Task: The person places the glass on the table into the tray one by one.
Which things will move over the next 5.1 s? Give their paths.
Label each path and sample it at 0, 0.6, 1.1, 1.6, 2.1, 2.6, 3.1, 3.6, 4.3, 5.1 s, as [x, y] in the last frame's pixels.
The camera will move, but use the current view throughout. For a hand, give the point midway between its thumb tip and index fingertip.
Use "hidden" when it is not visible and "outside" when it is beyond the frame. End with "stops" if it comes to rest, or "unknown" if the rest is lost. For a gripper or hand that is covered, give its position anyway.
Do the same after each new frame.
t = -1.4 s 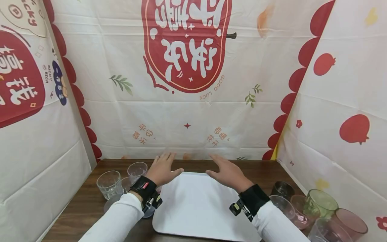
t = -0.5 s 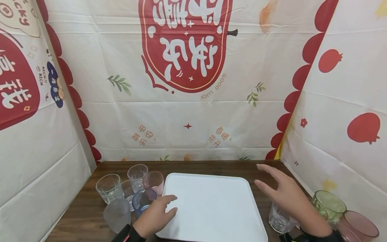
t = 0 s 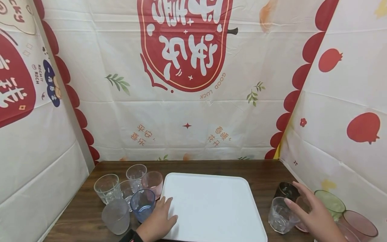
clear faceted glass: [283, 215] [283, 215] [283, 215] [283, 215] [283, 215] [285, 214] [285, 214] [283, 214] [281, 212] [277, 207]
blue glass: [143, 205] [137, 211] [127, 213] [122, 214] [116, 215] stops
frosted grey glass: [116, 216] [110, 221] [100, 226] [95, 227] [88, 231] stops
left hand: [181, 207] [174, 206] [170, 201] [168, 200] [167, 203] [168, 202] [167, 206] stops
right hand: [295, 190] [301, 206] [303, 212] [305, 218] [297, 214] [296, 210] [294, 208] [293, 208] [293, 208] [290, 202]

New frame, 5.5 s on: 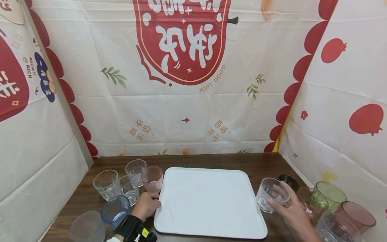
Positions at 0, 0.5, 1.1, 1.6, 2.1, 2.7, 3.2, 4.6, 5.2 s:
clear faceted glass: [272, 195] [259, 190] [240, 181] [227, 179] [213, 176] [197, 175] [186, 173] [176, 172] [175, 172]
right hand: [282, 190] [267, 184] [247, 176] [233, 173] [219, 171] [203, 169] [192, 167] [181, 169] [191, 173]

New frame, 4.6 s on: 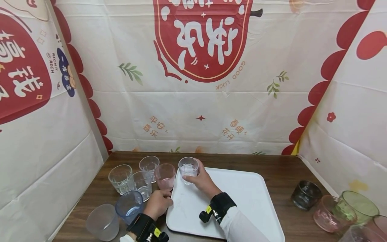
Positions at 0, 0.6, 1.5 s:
right hand: [195, 168] [204, 173] [252, 187]

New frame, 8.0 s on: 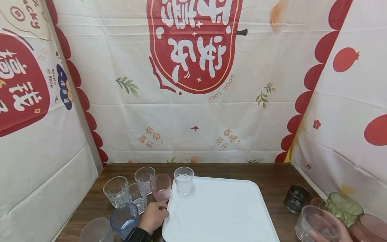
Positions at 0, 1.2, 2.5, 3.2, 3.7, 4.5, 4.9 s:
clear faceted glass: [316, 225] [262, 193] [219, 185] [208, 182] stops
right hand: [321, 216] [268, 188] [224, 178] [213, 176] [211, 177] [215, 181] [225, 184]

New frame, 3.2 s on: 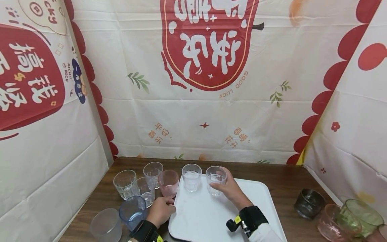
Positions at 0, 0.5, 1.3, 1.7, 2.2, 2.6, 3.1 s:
right hand: [221, 175] [220, 176] [224, 180] [234, 184] [251, 192] [266, 197] [284, 204]

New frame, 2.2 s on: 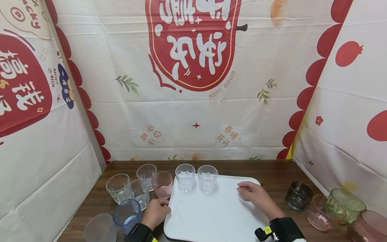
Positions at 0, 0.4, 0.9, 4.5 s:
right hand: [243, 187] [257, 192] [275, 197] [343, 210]

